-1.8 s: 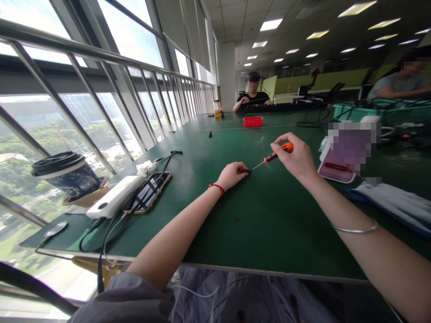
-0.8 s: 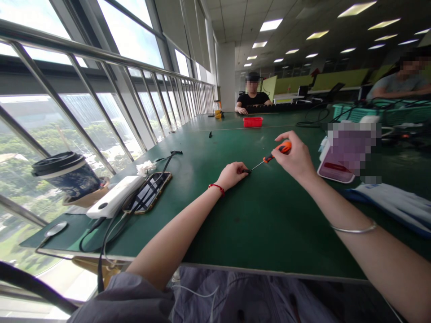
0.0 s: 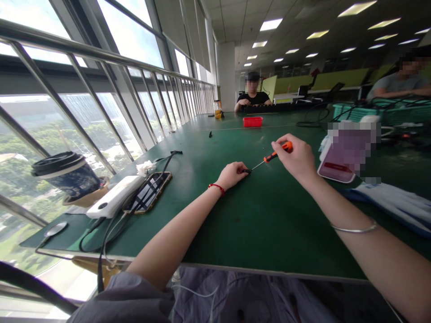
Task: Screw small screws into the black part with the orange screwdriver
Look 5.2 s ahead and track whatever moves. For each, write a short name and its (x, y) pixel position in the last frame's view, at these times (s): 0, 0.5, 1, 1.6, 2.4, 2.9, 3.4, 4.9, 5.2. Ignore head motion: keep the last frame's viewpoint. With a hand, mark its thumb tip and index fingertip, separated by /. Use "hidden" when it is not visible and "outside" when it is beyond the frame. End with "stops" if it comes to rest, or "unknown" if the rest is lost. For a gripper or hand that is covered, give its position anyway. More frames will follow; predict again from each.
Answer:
orange and black screwdriver: (272, 156) (272, 159) (254, 163) (254, 165) (254, 165) (254, 165) (256, 165) (262, 160) (264, 157)
right hand: (274, 145)/(277, 149) (270, 149)/(268, 159) (252, 175)/(251, 172) (255, 175)/(253, 174) (254, 174)/(252, 174) (253, 175)/(253, 175) (257, 175)/(253, 174) (260, 174)/(257, 163) (261, 163)/(261, 160)

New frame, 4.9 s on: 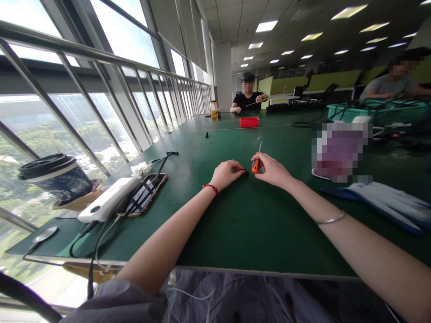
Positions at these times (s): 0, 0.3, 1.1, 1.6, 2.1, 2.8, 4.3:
orange and black screwdriver: (257, 161) (260, 157) (254, 167) (266, 162) (263, 164) (263, 165) (266, 155)
small black part: (244, 171) (244, 172) (244, 172) (244, 174) (201, 159) (181, 167) (213, 167)
left hand: (243, 172)/(243, 172) (242, 171)/(241, 171) (246, 174)/(246, 172) (244, 177)/(244, 177) (201, 162)/(201, 161) (179, 164)/(177, 163) (214, 169)/(213, 168)
right hand: (256, 175)/(252, 163) (257, 164)/(256, 161) (251, 173)/(250, 171) (262, 168)/(261, 166) (260, 169)/(258, 168) (260, 170)/(258, 169) (262, 157)/(265, 154)

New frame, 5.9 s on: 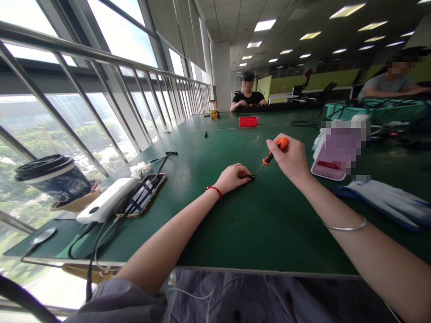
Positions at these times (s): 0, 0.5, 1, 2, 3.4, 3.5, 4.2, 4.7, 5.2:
orange and black screwdriver: (271, 156) (268, 159) (267, 162) (268, 159) (262, 154) (262, 154) (264, 160) stops
right hand: (268, 143)/(276, 153) (263, 148)/(269, 150) (265, 151)/(269, 158) (269, 145)/(273, 150) (260, 153)/(264, 144) (258, 153)/(264, 142) (256, 155)/(260, 153) stops

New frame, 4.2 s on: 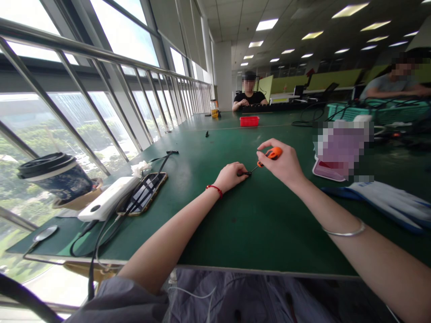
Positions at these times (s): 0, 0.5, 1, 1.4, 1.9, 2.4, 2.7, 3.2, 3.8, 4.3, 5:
right hand: (258, 154)/(261, 153) (257, 155)/(258, 156) (256, 153)/(259, 155) (257, 152)/(264, 149) (257, 152)/(263, 151) (259, 152)/(263, 151) (257, 154)/(266, 135) (257, 154)/(265, 139) (260, 150)/(267, 147) (257, 155)/(262, 163) (251, 156)/(258, 154)

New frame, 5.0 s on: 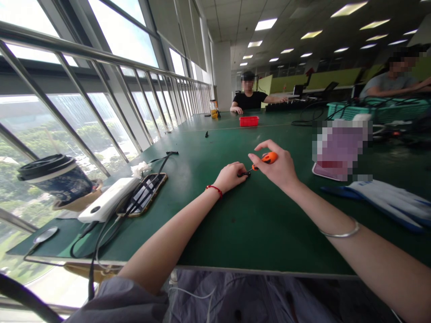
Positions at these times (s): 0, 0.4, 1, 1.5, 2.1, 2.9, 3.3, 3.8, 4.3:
orange and black screwdriver: (261, 163) (260, 158) (257, 169) (245, 178) (261, 165) (252, 163) (249, 166) stops
small black part: (246, 173) (246, 173) (245, 174) (242, 175) (229, 163) (247, 170) stops
left hand: (246, 177)/(245, 176) (246, 177)/(245, 176) (246, 177)/(244, 176) (243, 177)/(242, 178) (229, 166)/(229, 166) (245, 173)/(245, 171) (248, 175)/(247, 175) stops
right hand: (250, 156)/(257, 154) (252, 158)/(260, 141) (252, 159)/(257, 146) (242, 186)/(244, 179) (263, 170)/(261, 170) (250, 173)/(250, 170) (250, 175)/(249, 173) stops

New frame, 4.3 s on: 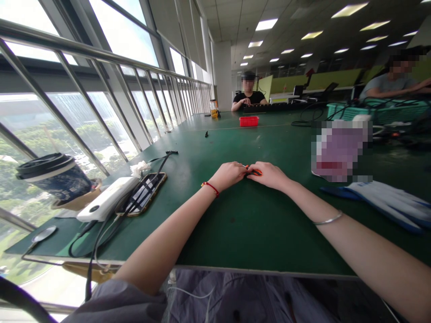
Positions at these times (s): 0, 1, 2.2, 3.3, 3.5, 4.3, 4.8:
orange and black screwdriver: (249, 168) (251, 163) (264, 165) (263, 165) (263, 166) (264, 162) (266, 152)
small black part: (246, 173) (247, 172) (213, 158) (183, 165) (184, 164) (186, 165) (233, 170)
left hand: (244, 174)/(247, 175) (244, 171)/(245, 169) (214, 161)/(214, 161) (183, 163)/(180, 163) (184, 163)/(181, 164) (185, 164)/(185, 163) (231, 170)/(232, 170)
right hand: (248, 176)/(247, 174) (250, 170)/(248, 171) (262, 172)/(258, 166) (261, 172)/(257, 167) (261, 173)/(257, 168) (260, 168)/(259, 163) (264, 147)/(267, 147)

